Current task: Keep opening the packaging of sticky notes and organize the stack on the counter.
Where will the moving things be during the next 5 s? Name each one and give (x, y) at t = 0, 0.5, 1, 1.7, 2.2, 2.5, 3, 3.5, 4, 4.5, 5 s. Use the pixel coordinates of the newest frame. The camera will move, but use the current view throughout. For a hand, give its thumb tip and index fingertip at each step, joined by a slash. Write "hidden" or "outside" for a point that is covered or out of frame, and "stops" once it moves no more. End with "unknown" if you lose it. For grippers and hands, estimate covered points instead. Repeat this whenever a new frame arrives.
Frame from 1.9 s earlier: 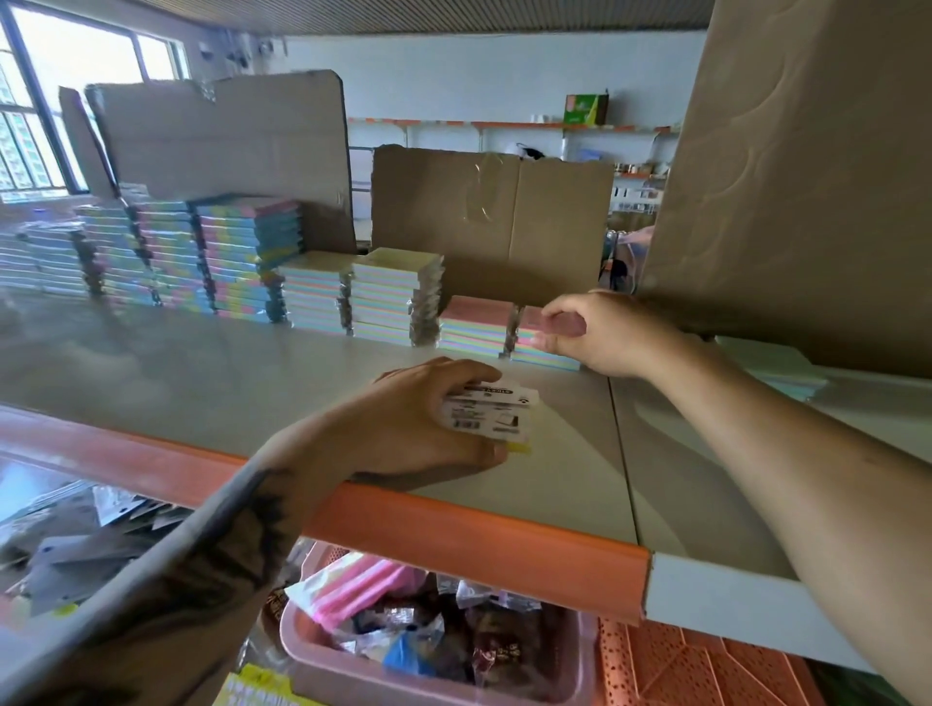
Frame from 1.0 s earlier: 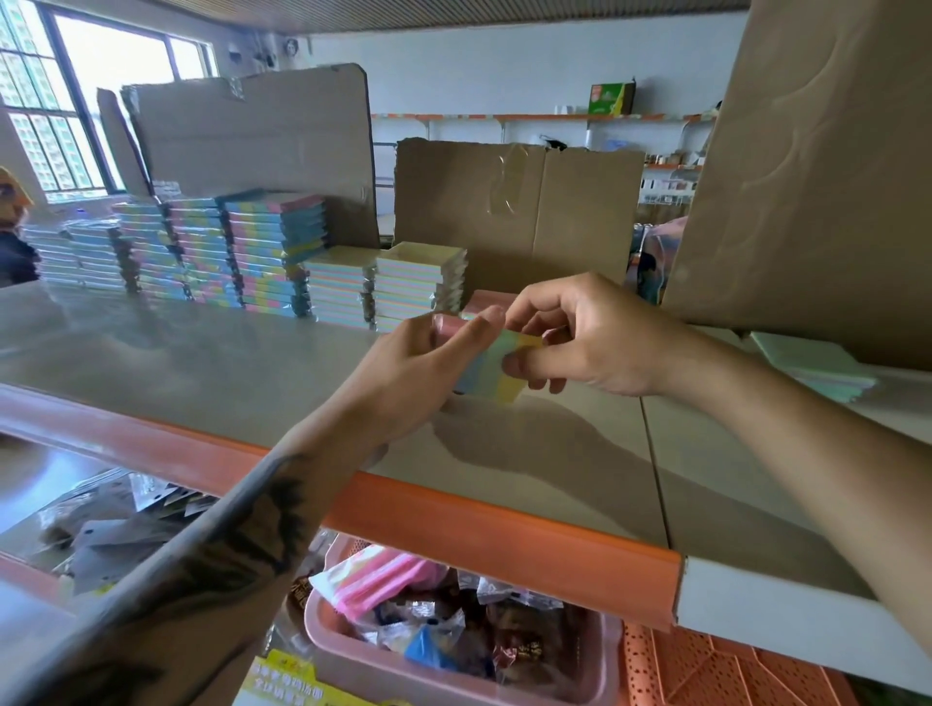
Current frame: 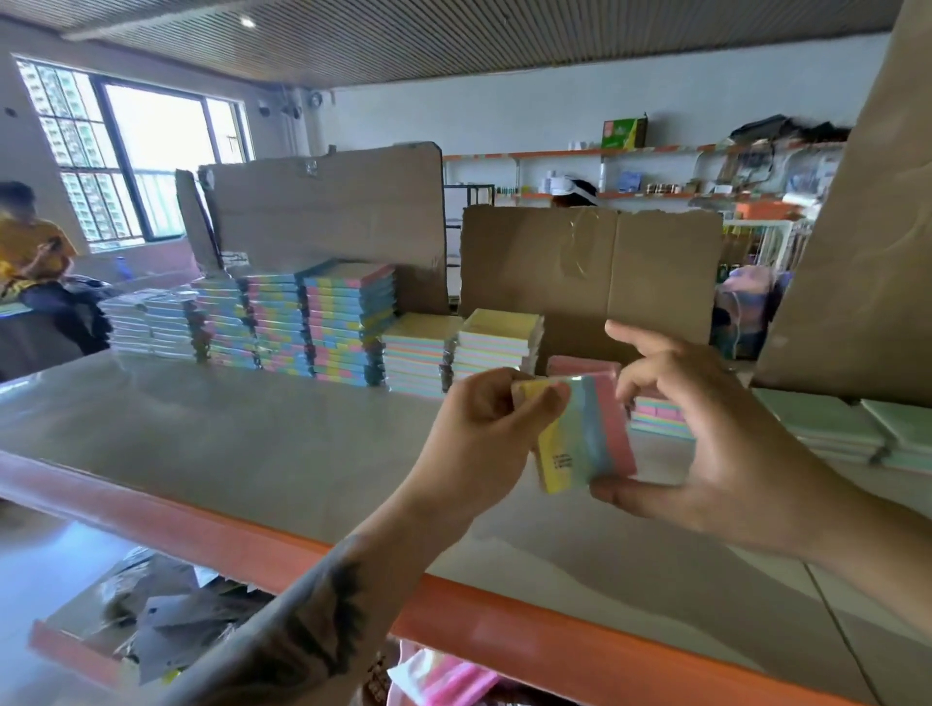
striped sticky note pack (yellow, green, blue, pink): (578, 431) (479, 436) (314, 294) (347, 267) stops
left hand: (567, 384)/(535, 421) (461, 380)/(462, 423) (211, 370)/(262, 382) (203, 426)/(245, 388) (209, 424)/(255, 390) (243, 401)/(295, 362) (647, 585)/(641, 467) unknown
right hand: (595, 497)/(620, 408) (458, 508)/(464, 420) (282, 323)/(303, 291) (322, 281)/(327, 268) (329, 285)/(327, 260) (324, 328)/(344, 270) (721, 616)/(754, 484) unknown

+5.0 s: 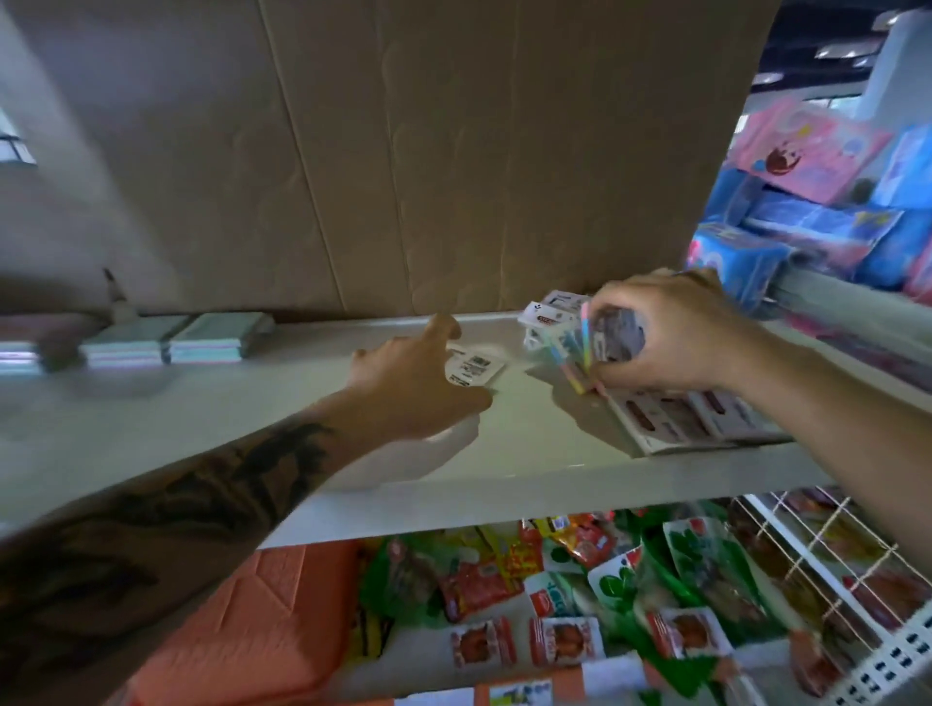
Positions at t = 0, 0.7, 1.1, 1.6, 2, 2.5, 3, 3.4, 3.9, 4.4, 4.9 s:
green sticky note pack: (469, 368) (41, 422) outside outside outside outside (153, 318) (228, 322) stops
striped sticky note pack (yellow, green, blue, pink): (612, 335) (174, 391) outside outside outside outside (6, 459) (6, 459) (6, 459) (6, 459) (3, 433)
left hand: (492, 394)/(465, 334) (21, 468)/(8, 395) outside outside outside outside outside outside outside outside outside
right hand: (581, 375)/(589, 324) (115, 438)/(153, 382) outside outside outside outside (97, 356)/(117, 307) (199, 348)/(199, 321) (205, 340)/(196, 321) (43, 447)/(42, 415) (11, 454)/outside

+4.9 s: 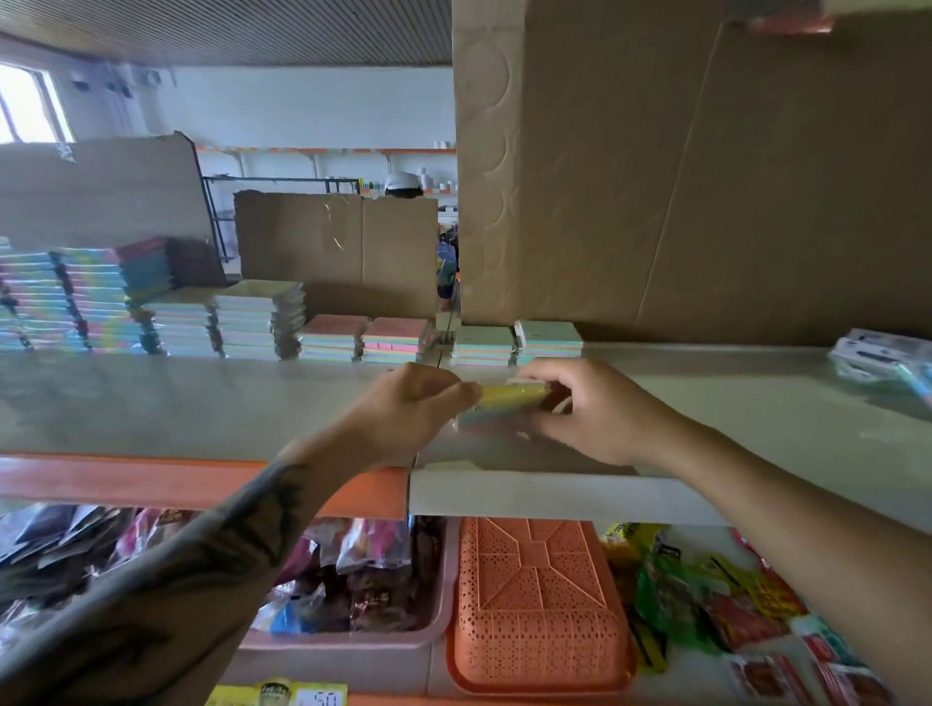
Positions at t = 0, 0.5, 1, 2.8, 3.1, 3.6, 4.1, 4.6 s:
striped sticky note pack (yellow, green, blue, pink): (502, 403) (459, 375) (304, 419) hidden (40, 245) stops
left hand: (484, 384)/(462, 417) (432, 362)/(429, 385) (301, 463)/(304, 358) unknown
right hand: (516, 420)/(508, 405) (477, 365)/(492, 354) (292, 379)/(318, 367) (22, 404)/(98, 379) (34, 410)/(103, 380) (77, 408)/(157, 366) (453, 540)/(494, 447) outside

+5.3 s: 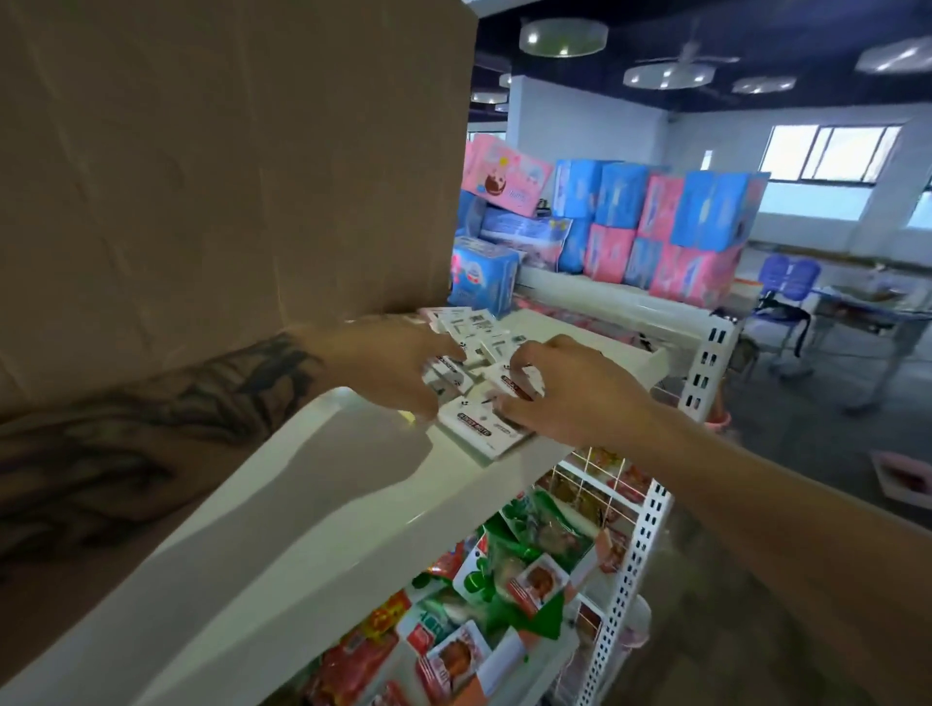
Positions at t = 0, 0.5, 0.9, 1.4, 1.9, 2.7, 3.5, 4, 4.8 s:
striped sticky note pack (blue, green, yellow, pink): (438, 380) (426, 369) (232, 432) hidden hidden hidden hidden hidden hidden
pink sticky note pack: (517, 378) (500, 360) (351, 391) outside hidden hidden hidden hidden hidden
left hand: (430, 419)/(462, 362) (432, 420)/(422, 353) (292, 460)/(229, 396) unknown
right hand: (489, 400)/(511, 377) (488, 380)/(488, 352) (360, 422)/(330, 389) outside unknown

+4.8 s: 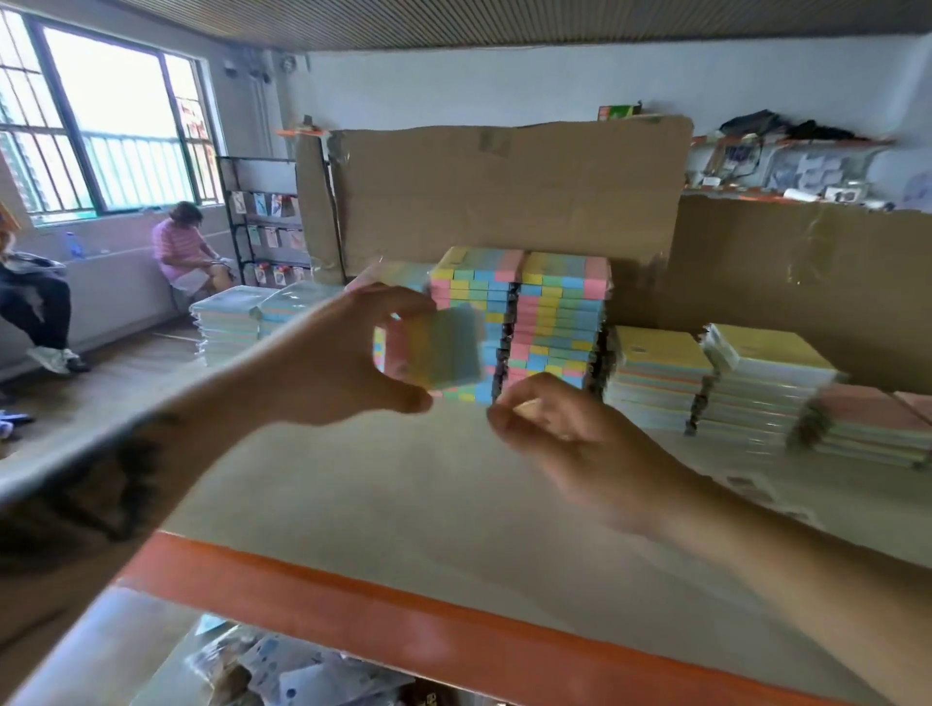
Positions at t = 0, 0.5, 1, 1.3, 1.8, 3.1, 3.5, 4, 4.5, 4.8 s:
striped sticky note pack (blue, green, yellow, pink): (434, 348) (413, 307) (395, 273) (395, 273) (395, 273) (395, 273) (395, 273) hidden hidden hidden
pink sticky note pack: (757, 495) (757, 495) (757, 495) (757, 495) hidden (694, 459) (814, 467) outside outside outside
right hand: (491, 415)/(493, 415) (470, 513)/(474, 440) (470, 512)/(472, 440) (469, 513)/(471, 441) (547, 513)/(533, 421) (694, 536)/(692, 422) (823, 536)/(797, 438) outside outside outside

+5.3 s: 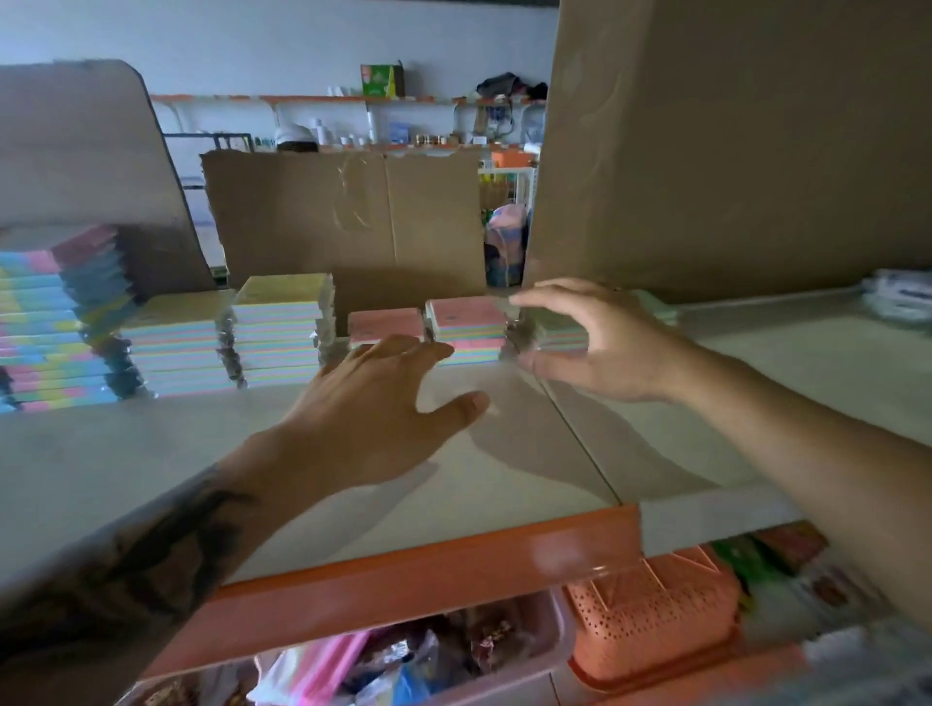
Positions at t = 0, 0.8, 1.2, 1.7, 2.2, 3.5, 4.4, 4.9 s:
striped sticky note pack (green, blue, pink, yellow): hidden hidden outside outside outside (462, 428) (474, 384) (467, 354)
pink sticky note pack with white label: hidden hidden outside outside outside (550, 407) (558, 424) (558, 424)
left hand: (489, 390)/(456, 343) outside/(910, 326) outside outside outside (511, 464)/(430, 394) (468, 361)/(440, 358) (419, 357)/(420, 358)
right hand: (520, 360)/(511, 304) outside outside outside outside (563, 454)/(539, 408) (502, 374)/(501, 372) (505, 370)/(493, 355)

